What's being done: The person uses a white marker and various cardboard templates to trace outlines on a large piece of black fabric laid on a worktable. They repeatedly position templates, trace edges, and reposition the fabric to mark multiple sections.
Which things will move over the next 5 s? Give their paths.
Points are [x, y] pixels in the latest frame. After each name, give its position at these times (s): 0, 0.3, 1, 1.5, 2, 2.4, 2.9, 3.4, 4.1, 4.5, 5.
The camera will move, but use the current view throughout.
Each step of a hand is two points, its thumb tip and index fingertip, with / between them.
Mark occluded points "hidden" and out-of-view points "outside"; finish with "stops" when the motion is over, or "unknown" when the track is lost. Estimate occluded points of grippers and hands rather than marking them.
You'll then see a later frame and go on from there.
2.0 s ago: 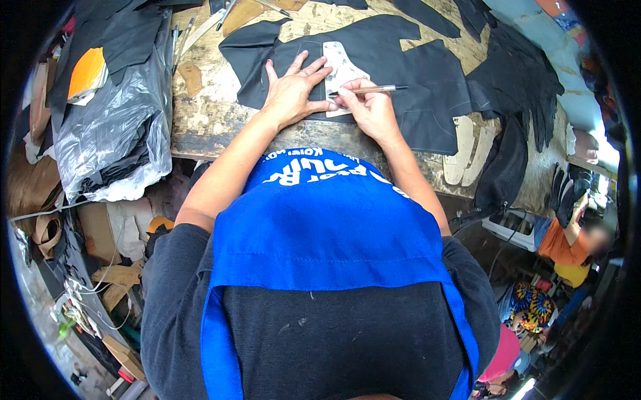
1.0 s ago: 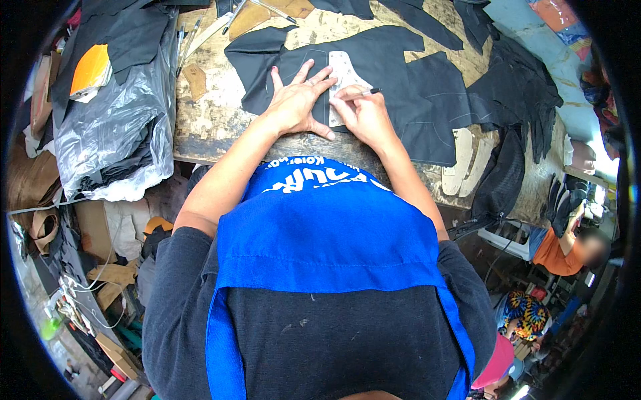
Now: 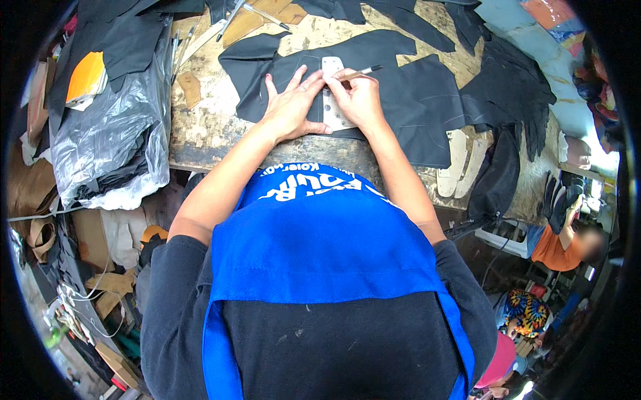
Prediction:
marker pen: [357, 73] [351, 55] [344, 74] [350, 57] [414, 104] [412, 138] [413, 137] [416, 139] [426, 119] [411, 140] [417, 148]
left hand: [325, 133]/[322, 77] [326, 130]/[332, 121] [369, 157]/[361, 124] [371, 155]/[360, 112] [355, 139]/[353, 109] [339, 133]/[348, 108] [340, 136]/[347, 108] [343, 137]/[347, 108] [347, 128]/[344, 103] [335, 124]/[339, 112] [334, 126]/[338, 110]
right hand: [330, 80]/[332, 81] [327, 63]/[332, 64] [322, 73]/[325, 72] [326, 68]/[332, 66] [384, 95]/[383, 97] [388, 128]/[390, 129] [389, 129]/[390, 132] [395, 129]/[395, 133] [415, 110]/[403, 114] [393, 130]/[393, 136] [394, 140]/[397, 143]

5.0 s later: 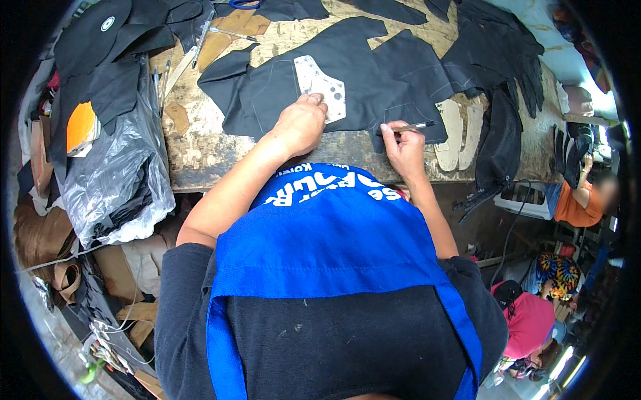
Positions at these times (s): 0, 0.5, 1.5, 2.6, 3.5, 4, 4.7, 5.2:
white dotted cardboard template: [319, 85] [319, 84] [312, 95] [310, 96] [326, 91] stops
marker pen: [408, 127] [386, 86] [319, 72] [310, 63] [334, 51] [370, 80] [375, 119] [347, 119]
left hand: [320, 123]/[322, 106] [347, 138]/[334, 102] [370, 145]/[352, 111] [342, 129]/[333, 104] [324, 111]/[317, 78] stops
right hand: [383, 124]/[387, 126] [353, 88]/[351, 84] [302, 82]/[304, 79] [296, 77]/[301, 75] [318, 58]/[323, 59] [349, 81]/[350, 82] [353, 115]/[354, 115] [335, 119]/[338, 119]

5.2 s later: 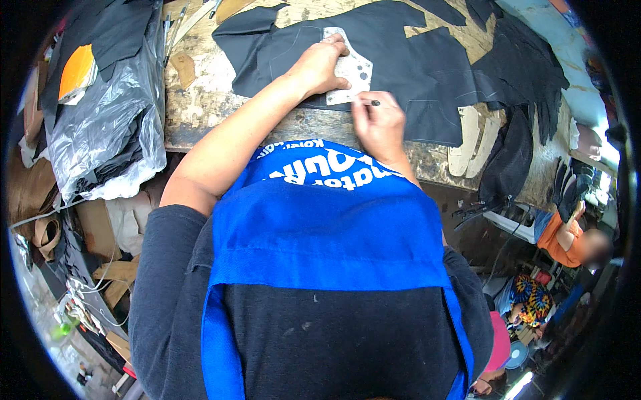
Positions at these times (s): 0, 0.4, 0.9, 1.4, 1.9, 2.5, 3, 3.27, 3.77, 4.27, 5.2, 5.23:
white dotted cardboard template: [351, 69] [350, 68] [350, 71] [314, 100] [295, 106] [266, 106] [254, 102] [222, 105] [251, 91] [475, 134] [489, 135] [490, 132]
marker pen: [369, 102] [370, 102] [359, 105] [403, 87] [398, 88] [312, 58] [316, 62] [314, 61] [347, 68] [497, 152] [462, 163] [463, 159]
left hand: [344, 84]/[344, 51] [342, 80]/[344, 51] [343, 79]/[345, 51] [314, 138]/[322, 88] [300, 146]/[301, 95] [264, 152]/[259, 123] [248, 129]/[227, 123] [222, 127]/[208, 133] [245, 125]/[228, 124] [293, 97]/[279, 88] [270, 110]/[251, 92] [269, 110]/[250, 92]
right hand: [356, 99]/[359, 100] [350, 99]/[350, 94] [338, 104]/[340, 102] [373, 75]/[372, 76] [370, 80]/[371, 82] [284, 73]/[283, 73] [287, 74]/[290, 75] [286, 75]/[289, 76] [310, 62]/[306, 56] [482, 134]/[490, 120] [449, 159]/[469, 139] [449, 158]/[470, 137]

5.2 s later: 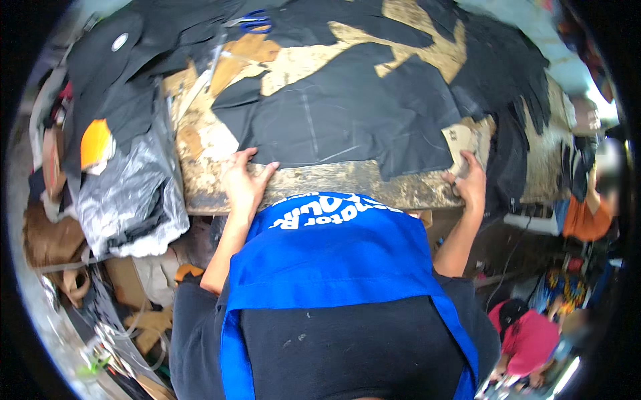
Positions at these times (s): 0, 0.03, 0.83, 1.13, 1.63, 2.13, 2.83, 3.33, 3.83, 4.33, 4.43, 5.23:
white dotted cardboard template: [479, 145] [478, 141] [475, 158] stops
marker pen: [461, 178] [461, 175] [377, 149] [376, 151] [389, 145] [384, 107] [375, 116] [379, 115] [404, 122] [453, 158] [464, 161] [424, 58]
long curved brown template: hidden hidden [237, 56] [237, 56] [237, 56] [237, 56] [252, 54] [235, 60] [304, 86] [343, 112] [347, 115] [334, 147]
pointed brown template: [230, 65] [230, 65] [230, 65] [233, 61] [195, 65] [184, 75] [209, 48] stops
left hand: [273, 167]/[254, 153] [272, 166]/[253, 152] [212, 109]/[206, 107] [239, 73]/[216, 77] [188, 77]/[190, 83] [176, 95]/[180, 94] [235, 77]/[199, 59] [202, 89]/[201, 87] [246, 98]/[245, 84] [278, 123]/[269, 89] [273, 132]/[258, 87] [365, 214]/[359, 144]
right hand: [447, 177]/[463, 153] [447, 176]/[463, 152] [364, 135]/[367, 121] [363, 136]/[367, 122] [379, 123]/[381, 112] [363, 100]/[378, 80] [353, 110]/[377, 89] [353, 106]/[378, 83] [363, 98]/[373, 72] [409, 125]/[416, 104] [418, 123]/[426, 99] [313, 68]/[292, 38]

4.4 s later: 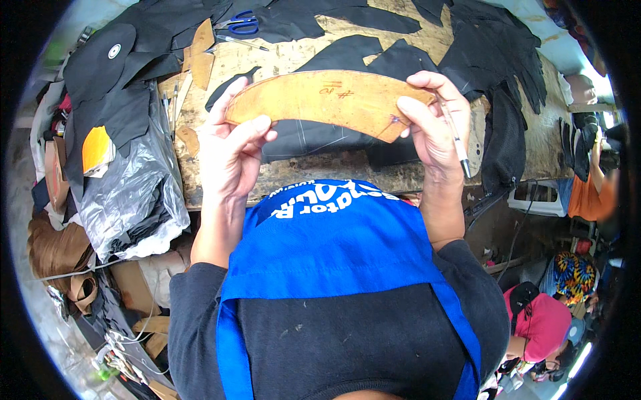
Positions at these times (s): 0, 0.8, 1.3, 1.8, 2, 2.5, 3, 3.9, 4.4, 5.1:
marker pen: [454, 135] [395, 33] [420, 58] [434, 76] [500, 122] [454, 150] [462, 159] [463, 149] [324, 139] [227, 108]
long curved brown template: [330, 99] [318, 129] [287, 117] [240, 116] [223, 119] [250, 120] [266, 120] [256, 122] [250, 137] [148, 153]
left hand: [261, 122]/[245, 82] [353, 192]/[344, 126] [351, 170]/[329, 95] [306, 130]/[256, 80] [282, 121]/[236, 82] [291, 129]/[254, 92] [293, 124]/[276, 109] [292, 126]/[273, 108] [228, 151]/[207, 132] [99, 151]/[97, 146]
right hand: [402, 101]/[408, 78] [288, 53]/[269, 30] [201, 29]/[201, 36] [397, 38]/[375, 36] [488, 94]/[479, 93] [447, 138]/[473, 132] [448, 146]/[475, 132] [464, 136]/[467, 129] [302, 138]/[296, 127] [199, 133]/[191, 129]

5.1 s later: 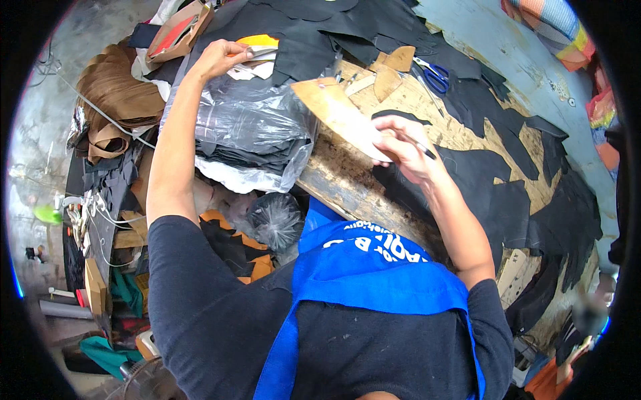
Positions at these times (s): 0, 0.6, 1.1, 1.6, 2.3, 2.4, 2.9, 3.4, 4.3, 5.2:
marker pen: [413, 143] [349, 110] [355, 108] [330, 83] [296, 67] [288, 66] [252, 61] [322, 105] [439, 206] [453, 214]
long curved brown template: [340, 117] [286, 102] [290, 100] [273, 83] [265, 65] [253, 62] [259, 54] hidden hidden hidden
orange-covered paper booklet: [254, 55] [254, 56] [256, 57] [250, 47] [252, 47] [250, 44] [241, 46] [252, 52] [248, 57] [248, 57]
left hand: [249, 57]/[249, 51] [248, 54]/[248, 60] [248, 53]/[250, 59] [241, 38]/[244, 44] [240, 40]/[239, 45] [238, 40]/[235, 43] [224, 40]/[224, 43] [239, 69]/[237, 59] [396, 135]/[392, 109] [354, 83]/[351, 63]
right hand: [377, 139]/[368, 128] [315, 115]/[311, 109] [317, 112]/[313, 107] [293, 85]/[290, 81] [278, 72]/[280, 63] [264, 72]/[266, 59] [261, 55]/[265, 51] [252, 77]/[256, 86] [410, 217]/[435, 180] [449, 186]/[446, 190]

